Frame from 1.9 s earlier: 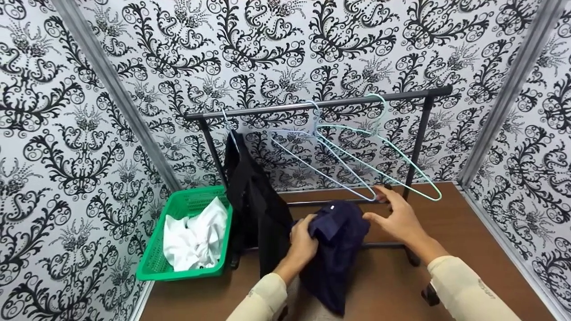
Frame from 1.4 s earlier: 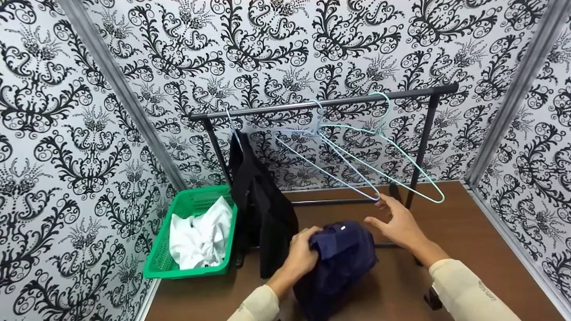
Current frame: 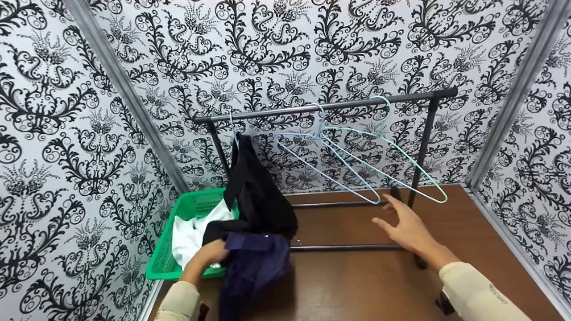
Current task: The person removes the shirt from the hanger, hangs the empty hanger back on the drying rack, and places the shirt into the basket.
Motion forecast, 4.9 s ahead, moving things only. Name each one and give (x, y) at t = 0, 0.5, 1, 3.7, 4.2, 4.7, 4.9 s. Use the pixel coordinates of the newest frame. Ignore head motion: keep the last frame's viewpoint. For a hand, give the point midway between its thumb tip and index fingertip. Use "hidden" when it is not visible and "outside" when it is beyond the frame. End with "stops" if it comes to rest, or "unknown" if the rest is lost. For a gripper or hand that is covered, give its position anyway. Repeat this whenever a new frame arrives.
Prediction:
navy blue shirt: hidden (219, 251) hidden hidden hidden hidden (189, 234)
right hand: (379, 210) (380, 215) (379, 215) (383, 225) (378, 226) (353, 231) (340, 227)

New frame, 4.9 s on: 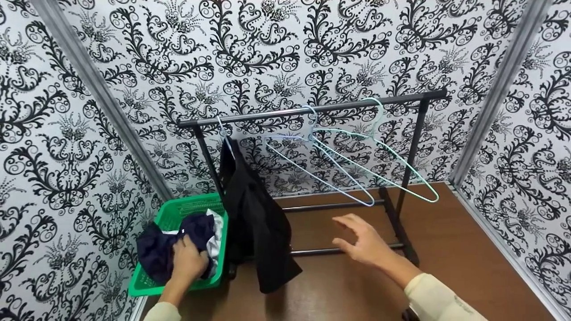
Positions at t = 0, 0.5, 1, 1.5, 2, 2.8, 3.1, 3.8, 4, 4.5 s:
black shirt: (256, 216) (256, 216) (256, 216) (256, 216) (259, 220) (269, 211) (270, 204) (278, 202) (280, 208) (294, 213)
light blue wire hanger: (232, 151) (232, 151) (232, 151) (232, 151) (235, 154) (247, 160) (252, 152) (264, 155) (265, 163) (287, 176)
left hand: (196, 245) (216, 231) (224, 231) (226, 230) (230, 232) (236, 238) (237, 239) (243, 238) (243, 235) (251, 234)
right hand: (335, 232) (302, 211) (252, 188) (247, 191) (258, 194) (284, 175) (288, 169) (309, 174) (312, 180) (333, 191)

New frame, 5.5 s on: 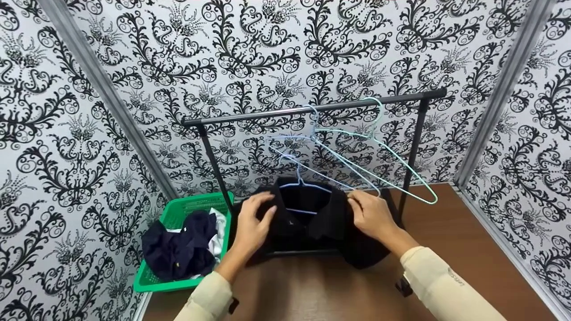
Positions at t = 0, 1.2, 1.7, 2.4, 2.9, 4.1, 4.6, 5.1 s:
black shirt: (308, 223) (315, 230) stops
light blue wire hanger: (301, 196) (298, 210) (298, 211) (298, 211) (291, 211) (282, 211) (276, 208) (275, 210)
left hand: (276, 204) (302, 199) (300, 199) (302, 199) (291, 199) (277, 196) (268, 192) (266, 196)
right hand: (351, 203) (348, 212) (332, 206) (335, 211) (341, 214) (350, 219) (349, 218) (350, 212)

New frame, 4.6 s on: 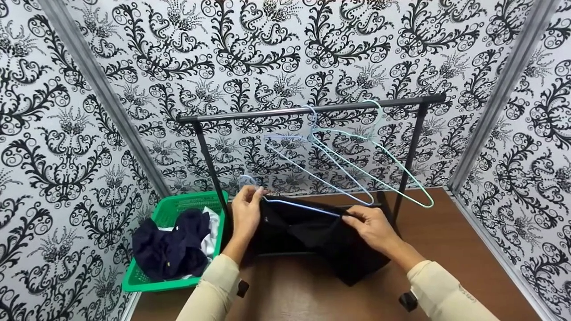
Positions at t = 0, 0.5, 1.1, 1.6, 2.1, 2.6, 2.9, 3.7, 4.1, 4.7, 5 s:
black shirt: (309, 234) (308, 235) (302, 233) (301, 233) (300, 233) (298, 234) (299, 235) (301, 243) (298, 248) stops
light blue wire hanger: (271, 210) (270, 211) (274, 210) (272, 209) (275, 208) (276, 207) (277, 207) (279, 210) (279, 212) (281, 215) (283, 216)
left hand: (264, 193) (262, 196) (264, 198) (261, 197) (263, 199) (262, 196) (264, 196) (266, 195) (267, 199) (272, 201) (276, 201)
right hand: (345, 221) (346, 215) (350, 207) (347, 206) (338, 203) (334, 209) (333, 212) (338, 217) (343, 221) (334, 216) (323, 213)

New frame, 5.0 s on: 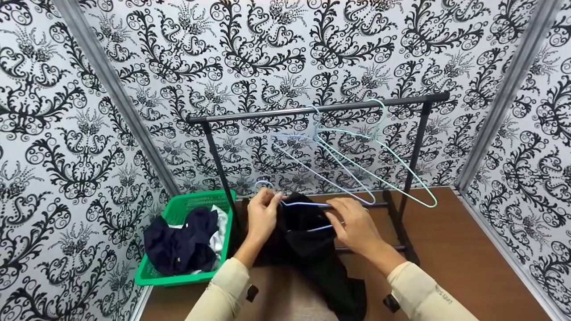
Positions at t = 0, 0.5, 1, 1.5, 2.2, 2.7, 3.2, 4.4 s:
light blue wire hanger: (289, 213) (296, 216) (301, 213) (303, 214) (309, 215) (323, 213) (338, 200) (290, 161)
left hand: (283, 199) (293, 200) (300, 200) (291, 207) (281, 210) (273, 210) (264, 211) (268, 213)
right hand: (328, 210) (331, 216) (336, 220) (338, 221) (348, 218) (362, 218) (376, 211) (325, 174)

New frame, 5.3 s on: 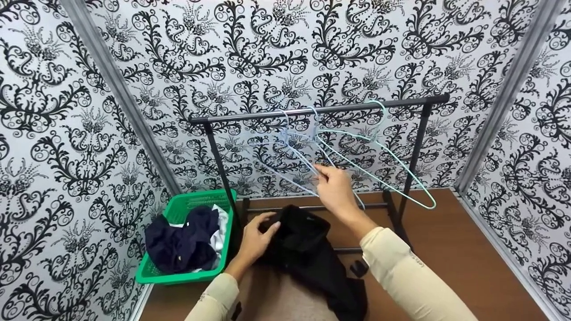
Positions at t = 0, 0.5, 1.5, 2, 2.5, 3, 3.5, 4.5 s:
black shirt: (305, 252) (305, 252) (305, 254) (300, 254) (297, 253) (294, 253) (287, 253) (221, 218)
left hand: (279, 220) (282, 222) (308, 241) (305, 255) (296, 253) (294, 249) (288, 244) (194, 201)
right hand: (317, 173) (324, 188) (341, 206) (345, 221) (357, 220) (368, 223) (374, 223) (372, 228)

